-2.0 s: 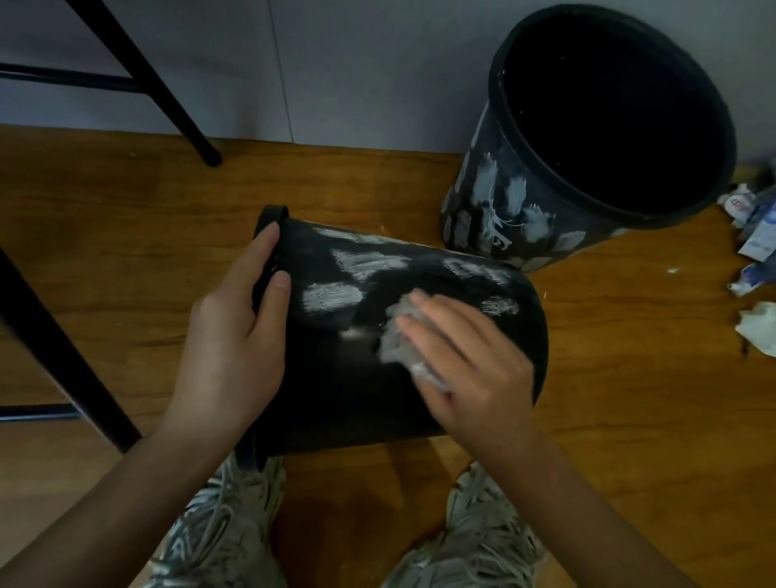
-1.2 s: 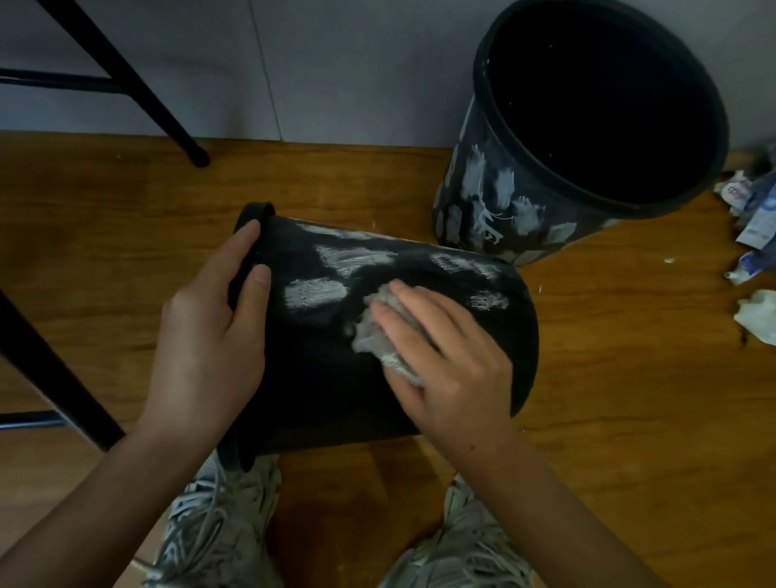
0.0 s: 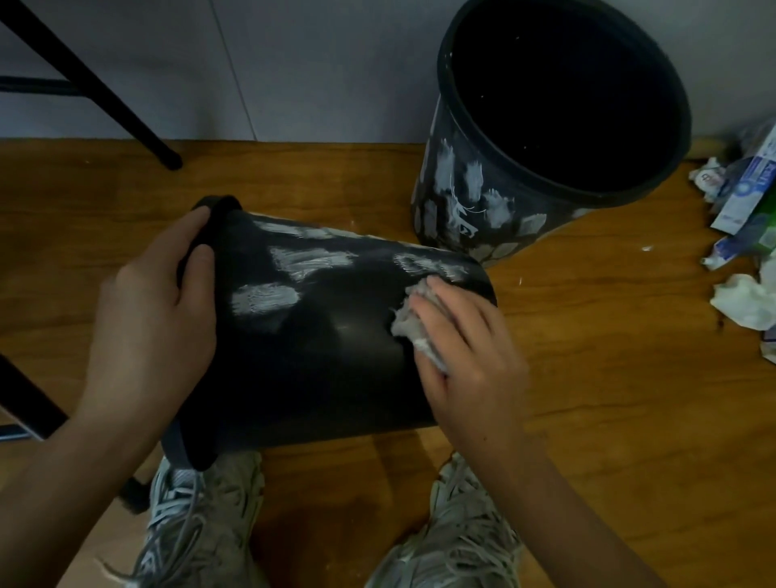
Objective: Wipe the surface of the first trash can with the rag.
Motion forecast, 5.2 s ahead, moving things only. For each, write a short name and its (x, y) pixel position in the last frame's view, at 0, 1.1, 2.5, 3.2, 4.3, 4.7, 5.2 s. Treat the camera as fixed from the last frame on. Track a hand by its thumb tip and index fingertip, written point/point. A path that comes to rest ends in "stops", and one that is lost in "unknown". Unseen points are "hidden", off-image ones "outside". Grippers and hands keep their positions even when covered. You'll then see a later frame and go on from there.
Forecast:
black plastic trash can: (333, 333) (340, 340) (340, 328) (344, 326) (344, 325) (347, 322) (342, 326)
small gray rag: (420, 323) (353, 324) (277, 310) (313, 315) (241, 369) (239, 335) (412, 321)
right hand: (429, 318)/(423, 291) (335, 350)/(359, 283) (290, 312)/(287, 274) (321, 304)/(317, 268) (235, 384)/(229, 360) (255, 316)/(242, 283) (416, 306)/(420, 272)

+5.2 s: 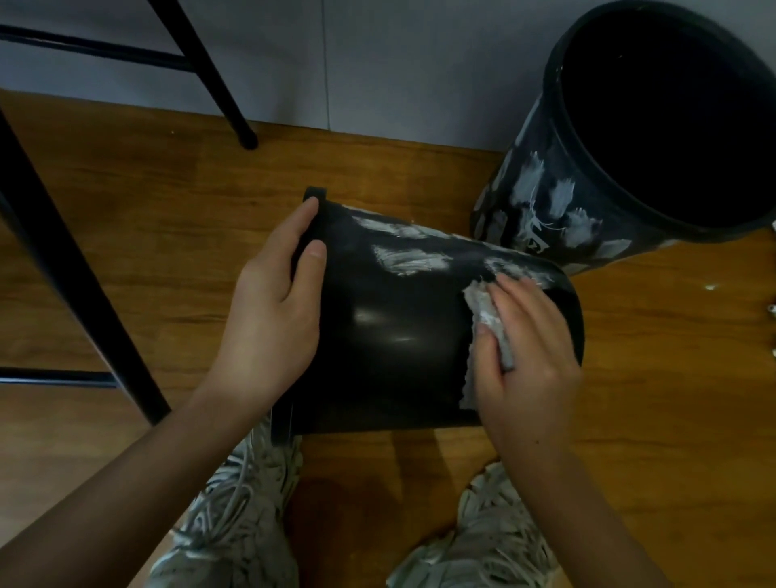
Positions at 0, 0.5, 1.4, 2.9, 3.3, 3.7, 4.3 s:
black plastic trash can: (424, 325) (427, 331) (401, 325) (405, 320) stops
small gray rag: (486, 330) (462, 320) (483, 320) (471, 329) (468, 325) (438, 322) (505, 323)
left hand: (315, 239)/(313, 190) (314, 252)/(308, 196) (309, 199)/(346, 189) (295, 225)/(298, 184) stops
right hand: (495, 316)/(500, 282) (472, 311)/(472, 276) (495, 308)/(496, 275) (483, 327)/(481, 293) (481, 321)/(481, 287) (456, 324)/(456, 292) (515, 317)/(518, 282)

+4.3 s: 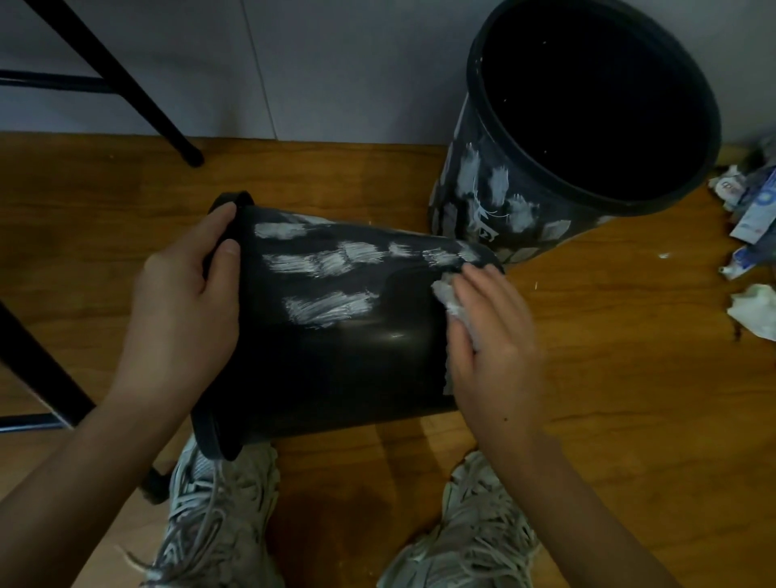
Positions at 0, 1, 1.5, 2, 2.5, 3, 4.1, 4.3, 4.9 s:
small gray rag: (455, 315) (261, 330) (379, 320) (291, 323) (294, 324) (275, 319) (397, 327) (463, 329) (440, 332)
left hand: (226, 236)/(227, 195) (224, 239)/(230, 197) (222, 231)/(227, 191) (223, 241)/(230, 197) (216, 235)/(230, 193) (223, 235)/(225, 194) (233, 299)/(226, 240) (229, 307)/(224, 250) (239, 223)/(247, 189)
right hand: (463, 308)/(464, 274) (281, 325)/(273, 294) (389, 318)/(389, 280) (313, 325)/(305, 291) (309, 328)/(307, 287) (299, 325)/(293, 284) (413, 329)/(410, 290) (472, 330)/(478, 292) (453, 336)/(454, 298)

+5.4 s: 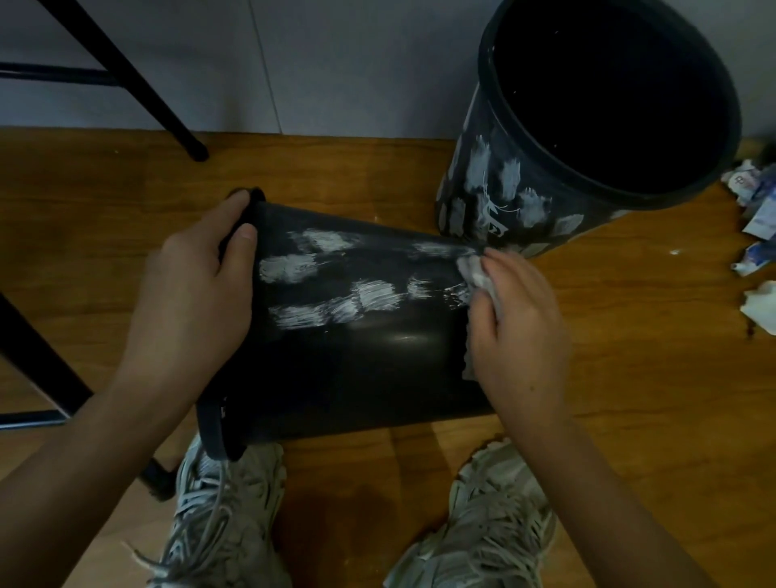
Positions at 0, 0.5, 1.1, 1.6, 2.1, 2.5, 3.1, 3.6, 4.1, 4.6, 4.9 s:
small gray rag: (477, 293) (453, 278) (418, 322) (411, 329) (440, 333) (469, 302) (487, 297) (474, 282) (466, 311) (459, 265) (437, 320)
left hand: (242, 219)/(241, 178) (240, 218)/(240, 178) (239, 223)/(237, 182) (241, 225)/(240, 183) (241, 227)/(242, 184) (241, 224)/(243, 183) (247, 209)/(250, 174) (251, 220)/(257, 183) stops
right hand: (484, 283)/(486, 254) (456, 266)/(451, 239) (434, 318)/(427, 282) (428, 324)/(419, 290) (447, 328)/(450, 289) (477, 299)/(478, 265) (496, 281)/(487, 267) (474, 250)/(468, 258) (474, 304)/(476, 274) (457, 225)/(455, 253) (445, 320)/(450, 284)

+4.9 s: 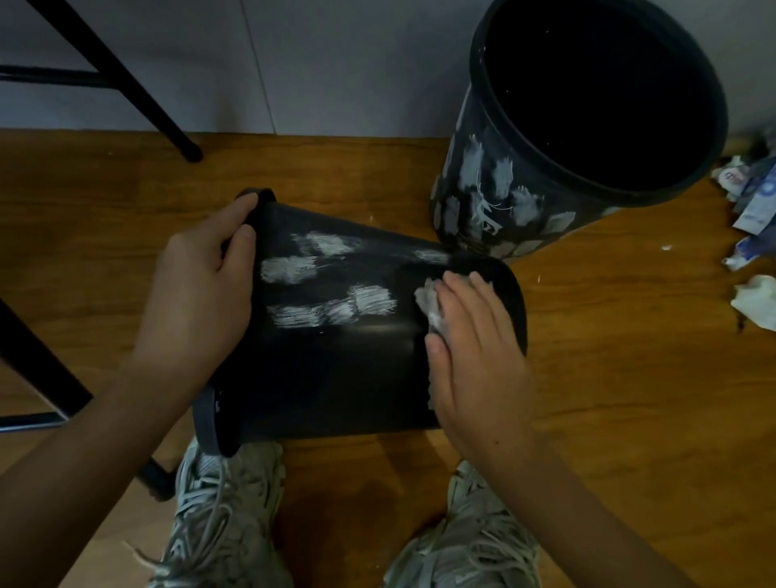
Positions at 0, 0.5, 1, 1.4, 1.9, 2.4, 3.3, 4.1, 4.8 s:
small gray rag: (433, 318) (411, 255) (426, 279) (403, 285) (404, 251) (421, 302) (429, 283) (339, 311) (370, 310)
left hand: (242, 219)/(248, 183) (238, 230)/(239, 192) (244, 234)/(244, 192) (241, 218)/(241, 180) (243, 232)/(242, 189) stops
right hand: (441, 317)/(445, 282) (411, 217)/(407, 231) (432, 247)/(424, 245) (413, 273)/(407, 248) (401, 209)/(400, 240) (436, 284)/(429, 257) (439, 262)/(432, 245) (361, 316)/(355, 283) (385, 305)/(380, 271)

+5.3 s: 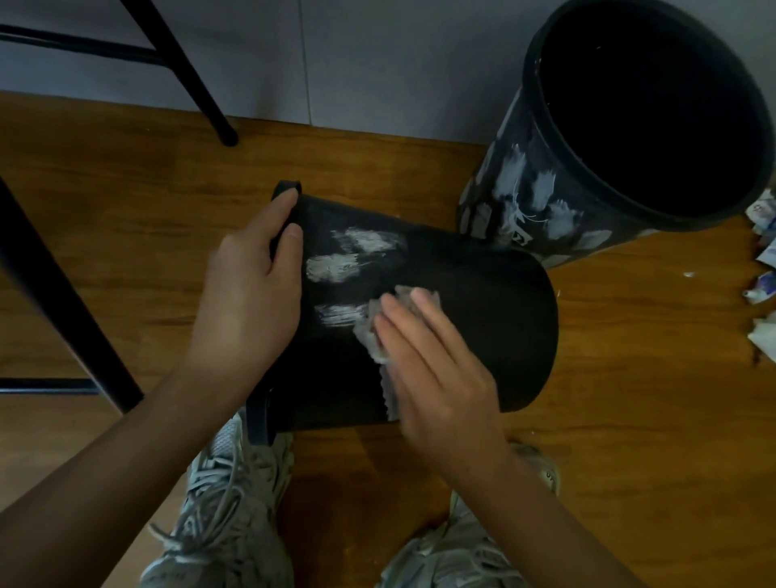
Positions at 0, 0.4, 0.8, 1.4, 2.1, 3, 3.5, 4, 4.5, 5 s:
black plastic trash can: (406, 318) (407, 315) (405, 316) (406, 317) (404, 314) (406, 316) (397, 301) (396, 297) (397, 309) (396, 304)
small gray rag: (380, 337) (346, 322) (355, 319) (394, 324) (305, 327) (405, 321) (441, 287) (408, 259) (366, 263) (342, 263)
left hand: (292, 220)/(292, 179) (293, 212)/(292, 176) (294, 210)/(291, 171) (290, 207)/(293, 174) (287, 212)/(295, 174) (290, 218)/(294, 179) (277, 269)/(267, 213) (271, 190)/(275, 159) (271, 208)/(274, 165) (277, 198)/(280, 158)
right hand: (396, 343)/(388, 310) (366, 327)/(357, 292) (371, 320)/(362, 285) (404, 327)/(400, 293) (308, 326)/(300, 292) (422, 315)/(418, 283) (457, 268)/(458, 236) (422, 236)/(415, 211) (375, 245)/(367, 216) (350, 247)/(344, 218)

